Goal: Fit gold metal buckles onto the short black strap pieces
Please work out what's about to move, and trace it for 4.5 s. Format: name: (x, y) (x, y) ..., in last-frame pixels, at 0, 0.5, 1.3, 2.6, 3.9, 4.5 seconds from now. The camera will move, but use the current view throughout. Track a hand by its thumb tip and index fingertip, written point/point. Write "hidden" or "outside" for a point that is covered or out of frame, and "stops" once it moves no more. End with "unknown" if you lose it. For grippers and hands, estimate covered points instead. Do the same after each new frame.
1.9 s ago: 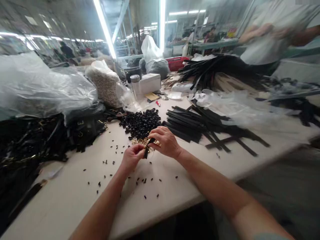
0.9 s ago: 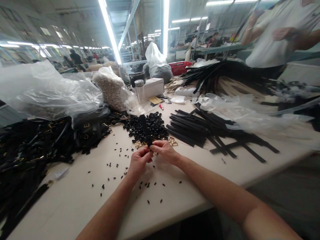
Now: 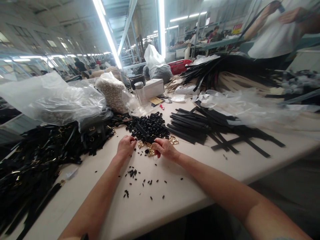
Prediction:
left hand: (135, 141)/(135, 142) (147, 147)/(146, 148) (147, 147)/(145, 147) (152, 150)/(151, 148) stops
right hand: (152, 145)/(156, 150) (150, 147)/(154, 152) (152, 150)/(152, 154) (152, 150)/(152, 153) (152, 152)/(149, 152) (152, 153)/(148, 152)

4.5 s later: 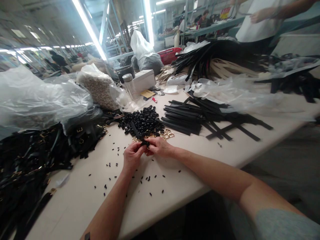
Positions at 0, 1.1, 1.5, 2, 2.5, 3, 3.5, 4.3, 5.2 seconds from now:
short black strap with gold buckle: (140, 137) (132, 142) (131, 141) (131, 143) (136, 143) hidden hidden hidden hidden
left hand: (145, 146)/(145, 146) (144, 147)/(145, 144) (138, 144)/(140, 141) (143, 144)/(143, 143) (142, 146)/(143, 142) (58, 155)/(59, 157) unknown
right hand: (148, 149)/(143, 148) (144, 148)/(145, 153) (144, 147)/(146, 151) (145, 145)/(148, 150) (146, 148)/(147, 149) (171, 116)/(170, 115) (176, 120)/(174, 115) (161, 119)/(159, 119) (143, 147)/(143, 142)

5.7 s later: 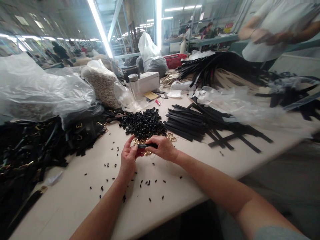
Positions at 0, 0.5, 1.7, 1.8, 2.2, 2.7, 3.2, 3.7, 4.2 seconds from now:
short black strap: (150, 145) (152, 147) (152, 147) (153, 146) (156, 144) (165, 135) (170, 137) (163, 143) (161, 143)
left hand: (137, 144)/(133, 136) (145, 150)/(147, 146) (139, 144)/(140, 149) (140, 145)/(141, 150) (140, 145)/(141, 149) (124, 134)/(123, 135) (130, 133)/(129, 135) (142, 146)/(140, 146) (141, 145)/(140, 146)
right hand: (146, 148)/(146, 145) (147, 148)/(148, 148) (146, 149)/(145, 145) (145, 150)/(144, 146) (146, 147)/(146, 147) (155, 134)/(156, 135) (155, 136)/(155, 136) (147, 145)/(148, 144) (147, 143)/(148, 143)

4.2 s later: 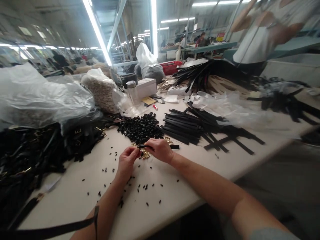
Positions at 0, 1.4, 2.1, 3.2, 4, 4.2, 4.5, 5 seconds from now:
short black strap: (158, 147) (169, 139) (167, 142) (160, 147) (158, 149) (157, 151) (157, 151) (160, 141)
left hand: (139, 149)/(138, 150) (141, 139)/(140, 137) (133, 143)/(129, 142) (140, 149)/(139, 146) (141, 151)/(140, 149) (144, 152)/(143, 150) (143, 152)/(141, 151) (110, 143)/(115, 143)
right hand: (145, 147)/(146, 147) (153, 137)/(155, 137) (150, 141)/(151, 141) (145, 148)/(144, 148) (145, 148)/(142, 145) (143, 151)/(139, 146) (142, 156)/(143, 151) (153, 139)/(152, 139)

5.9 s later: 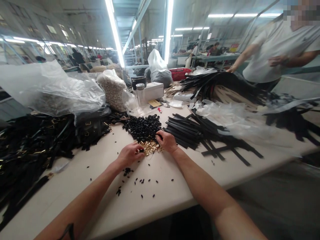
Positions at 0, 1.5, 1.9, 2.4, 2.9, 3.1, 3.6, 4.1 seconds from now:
short black strap: (164, 139) hidden hidden (166, 141) (165, 141) (165, 142) (166, 138) (154, 141)
left hand: (143, 152)/(143, 151) (138, 143)/(144, 142) (140, 147)/(146, 147) (139, 142)/(140, 141) (133, 146)/(134, 145) (134, 144)/(133, 145) (134, 144)/(133, 147) (129, 143)/(129, 143)
right hand: (157, 135)/(156, 136) (157, 138)/(155, 136) (157, 138)/(155, 137) (157, 138)/(155, 137) (157, 138)/(155, 138) (157, 138)/(155, 138) (159, 134)/(156, 133) (143, 140)/(144, 141)

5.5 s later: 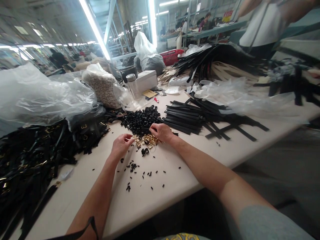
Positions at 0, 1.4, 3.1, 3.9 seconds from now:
short black strap: (162, 132) (147, 137) (139, 147) (142, 141)
gold metal buckle: (134, 138) (128, 142) (130, 144) (137, 141)
right hand: (150, 130)/(151, 131) (146, 137)/(146, 139) (139, 149)/(140, 148) (140, 141)/(141, 144)

